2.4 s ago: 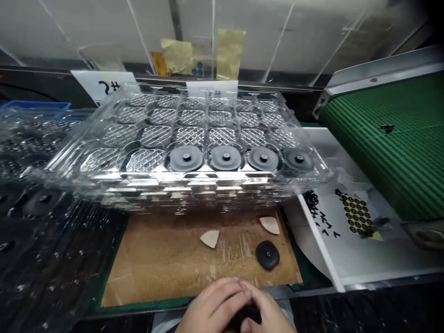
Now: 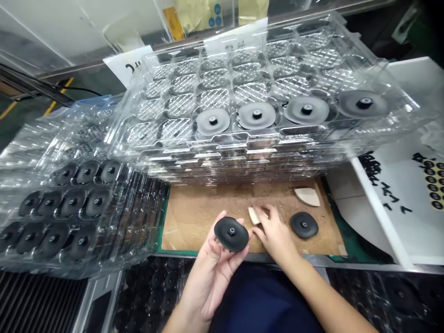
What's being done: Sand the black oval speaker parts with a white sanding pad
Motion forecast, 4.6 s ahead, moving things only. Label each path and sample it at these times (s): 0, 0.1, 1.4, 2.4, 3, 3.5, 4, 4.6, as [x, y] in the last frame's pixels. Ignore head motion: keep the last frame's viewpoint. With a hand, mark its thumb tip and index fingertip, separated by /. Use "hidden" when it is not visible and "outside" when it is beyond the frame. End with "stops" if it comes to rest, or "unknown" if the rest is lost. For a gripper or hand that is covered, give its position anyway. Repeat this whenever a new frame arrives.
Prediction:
black oval speaker part: [231, 234] [225, 234] [234, 249] [222, 236] [224, 235] [232, 234] [233, 241] [230, 235]
white triangular sanding pad: [254, 216] [255, 213] [247, 279] [227, 246] [221, 245] [271, 250] [231, 257] [262, 232]
left hand: [215, 234]/[224, 214] [209, 235]/[217, 214] [233, 255]/[226, 221] [214, 240]/[214, 214] [225, 240]/[223, 215] [223, 242]/[230, 213] [241, 252]/[236, 219] [219, 245]/[229, 216]
right hand: [256, 223]/[250, 209] [259, 217]/[252, 206] [262, 273]/[246, 266] [243, 250]/[228, 235] [238, 260]/[217, 254] [269, 246]/[258, 238] [248, 268]/[226, 263] [257, 236]/[254, 223]

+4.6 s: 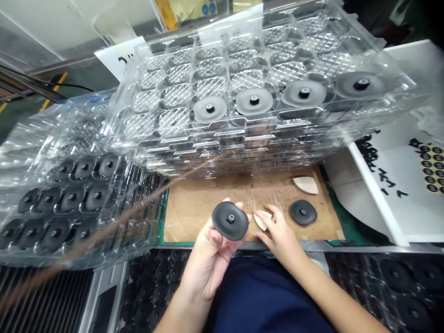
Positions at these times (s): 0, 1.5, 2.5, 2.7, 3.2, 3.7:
black oval speaker part: [230, 220] [232, 228] [239, 242] [233, 231] [230, 226] [238, 239]
white triangular sanding pad: [262, 220] [201, 248] [218, 215] [246, 208] [229, 244] [260, 241]
left hand: [219, 229]/[228, 204] [232, 247]/[239, 215] [232, 243]/[241, 227] [222, 237]/[233, 211] [231, 231]/[232, 211] [235, 251]/[236, 212]
right hand: [257, 225]/[253, 213] [235, 232]/[211, 232] [238, 217]/[220, 210] [250, 208]/[242, 202] [234, 236]/[217, 230] [268, 240]/[248, 238]

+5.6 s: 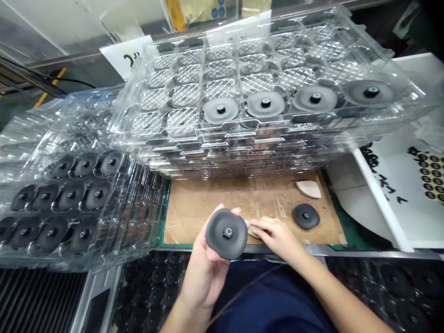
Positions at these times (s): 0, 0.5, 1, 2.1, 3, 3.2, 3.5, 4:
black oval speaker part: [227, 234] [232, 231] [237, 254] [239, 255] [227, 252] [242, 239] [247, 256] [258, 268]
white triangular sanding pad: [255, 231] [230, 233] [238, 234] [222, 272] [247, 209] stops
left hand: [215, 252]/[220, 209] [234, 237]/[231, 209] [232, 267]/[244, 217] [238, 258]/[247, 225] [216, 270]/[217, 214] [250, 260]/[215, 213] [258, 288]/[223, 211] [271, 310]/[244, 216]
right hand: [255, 222]/[247, 221] [236, 241]/[217, 230] [268, 248]/[238, 248] [266, 263]/[233, 272] [265, 235]/[254, 234] [278, 237]/[268, 236] [255, 264]/[258, 262] [270, 290]/[285, 274]

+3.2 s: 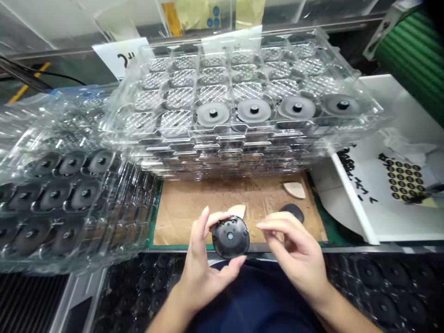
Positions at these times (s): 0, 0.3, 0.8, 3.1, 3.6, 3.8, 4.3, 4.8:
black oval speaker part: [230, 237] [235, 253] [245, 263] hidden hidden hidden hidden hidden
black oval speaker part: hidden hidden hidden hidden outside [297, 245] [201, 225] [192, 218]
white triangular sanding pad: [238, 212] [238, 212] [238, 212] [238, 212] [238, 212] [238, 212] [237, 212] [231, 203]
left hand: [238, 257]/[206, 212] [245, 282]/[213, 211] [255, 302]/[234, 216] unknown
right hand: [264, 235]/[254, 234] [242, 260]/[245, 258] [255, 282]/[269, 268] outside outside/[407, 139] [295, 270]/[274, 228] [236, 219]/[237, 207] [229, 214]/[221, 202]

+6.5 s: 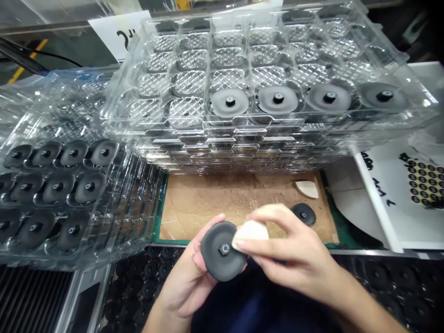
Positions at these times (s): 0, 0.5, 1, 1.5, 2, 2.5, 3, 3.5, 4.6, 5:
black oval speaker part: [224, 251] [222, 237] [225, 227] [226, 223] [217, 215] [223, 230] [224, 225] [220, 224] [244, 257] [242, 244]
white triangular sanding pad: [250, 236] [246, 219] [252, 232] [251, 231] [265, 230] [237, 250] [241, 239] [255, 217] [277, 216] [245, 226]
left hand: [204, 248]/[219, 217] [204, 252]/[211, 213] [236, 250]/[207, 214] [224, 246]/[208, 205] [207, 219]/[210, 202] [225, 237]/[211, 211] [223, 235]/[212, 210] [214, 236]/[210, 206] [224, 262]/[241, 223] [242, 266]/[228, 217]
right hand: [255, 245]/[236, 241] [251, 245]/[233, 239] [254, 245]/[239, 235] [253, 235]/[244, 221] [265, 218]/[256, 220] [242, 235]/[230, 235] [245, 225]/[234, 223] [251, 219]/[244, 212] [274, 217]/[264, 208] [264, 244]/[239, 230]

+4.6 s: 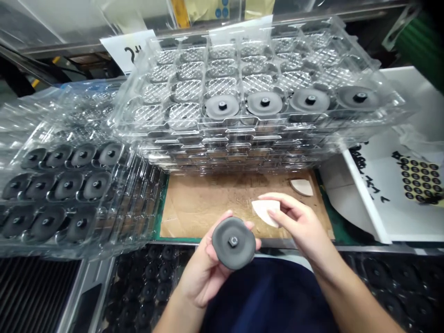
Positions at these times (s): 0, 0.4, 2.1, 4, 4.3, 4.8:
black oval speaker part: [233, 243] [232, 234] [245, 274] hidden [242, 255] [240, 250]
white triangular sanding pad: [266, 211] [232, 214] [216, 244] hidden [247, 216] [234, 223]
left hand: [214, 245]/[233, 216] [231, 250]/[222, 212] [236, 249]/[259, 248] unknown
right hand: [263, 211]/[255, 204] [250, 230]/[228, 218] [242, 232]/[224, 237] [230, 260]/[219, 262] [251, 212]/[240, 208] [256, 234]/[227, 237]

